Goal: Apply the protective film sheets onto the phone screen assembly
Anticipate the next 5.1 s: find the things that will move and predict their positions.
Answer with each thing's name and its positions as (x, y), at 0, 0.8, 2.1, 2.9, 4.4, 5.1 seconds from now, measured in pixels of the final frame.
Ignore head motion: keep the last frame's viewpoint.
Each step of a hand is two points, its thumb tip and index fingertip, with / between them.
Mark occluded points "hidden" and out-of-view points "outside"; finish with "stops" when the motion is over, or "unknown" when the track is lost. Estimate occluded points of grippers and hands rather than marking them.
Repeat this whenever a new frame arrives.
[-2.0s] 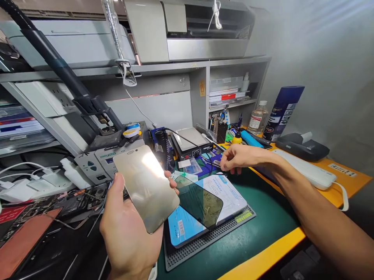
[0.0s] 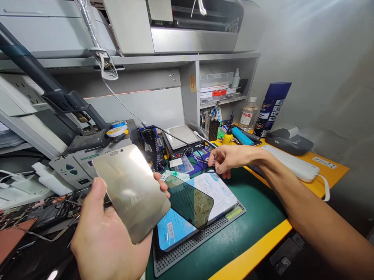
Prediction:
right hand: (219, 177)/(211, 167) (216, 174)/(211, 165) (212, 164)/(210, 166) (208, 163)/(211, 163) (211, 150)/(214, 149) (211, 153)/(216, 155)

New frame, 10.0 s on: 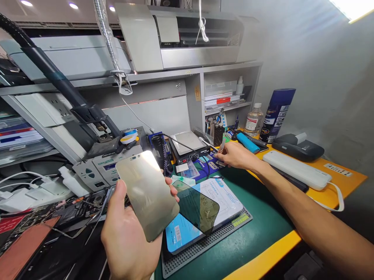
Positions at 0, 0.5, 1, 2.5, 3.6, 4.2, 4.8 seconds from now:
metal tweezers: (222, 148) (225, 145) (226, 147) (223, 148) (226, 147) (222, 146) (214, 150)
right hand: (216, 156)/(219, 154) (218, 155)/(222, 153) (221, 157)/(224, 158) (213, 156)/(215, 157) (218, 157)/(221, 158) (214, 154)/(216, 154) (209, 154)/(211, 152)

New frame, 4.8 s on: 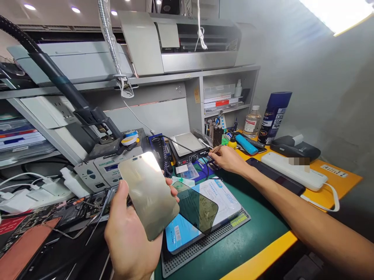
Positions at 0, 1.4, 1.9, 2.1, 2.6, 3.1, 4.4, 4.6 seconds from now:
metal tweezers: (213, 151) (212, 168) (205, 183) (202, 184) (203, 195) (201, 199) (199, 206) (198, 206)
left hand: (130, 180)/(158, 174) (130, 179)/(162, 176) (136, 179)/(163, 175) (135, 180)/(164, 177) (131, 181)/(167, 179) (132, 182)/(168, 184) (132, 182)/(167, 178) (131, 181)/(167, 178)
right hand: (208, 155)/(210, 153) (197, 174)/(199, 177) (192, 195)/(191, 196) (190, 198)/(189, 197) (187, 218)/(185, 210) (183, 220)/(180, 212) (179, 230)/(182, 220) (177, 230)/(179, 221)

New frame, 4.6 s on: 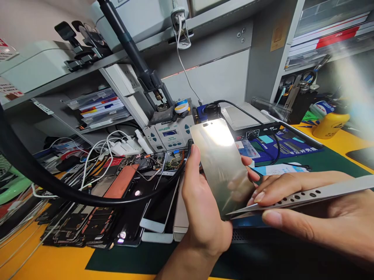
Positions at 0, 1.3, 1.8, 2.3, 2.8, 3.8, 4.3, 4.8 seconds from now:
phone screen assembly: (223, 168) (225, 165) (223, 167) (213, 162) (225, 161) (215, 146) (206, 157) (202, 165)
metal tweezers: (301, 198) hidden hidden (319, 247) (319, 247) (345, 150) (315, 148) (317, 161)
left hand: (195, 145)/(239, 149) (193, 143)/(249, 146) (193, 144)/(238, 145) (189, 141)/(223, 139) (190, 143)/(225, 139) (225, 163)/(217, 162) (226, 152)/(214, 147) (216, 159)/(209, 158)

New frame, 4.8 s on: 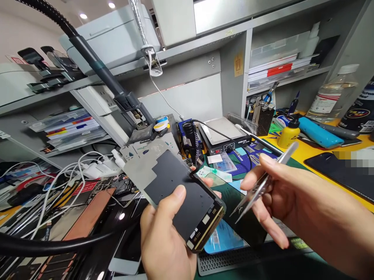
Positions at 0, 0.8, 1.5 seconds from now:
phone screen assembly: (172, 191) (173, 192) (190, 193)
metal tweezers: (264, 183) (267, 185) (300, 195)
left hand: (183, 185)/(182, 180) (186, 185)/(189, 182) (186, 181)/(203, 176)
right hand: (263, 160)/(244, 187) (252, 179)/(242, 199) (268, 195)/(254, 201)

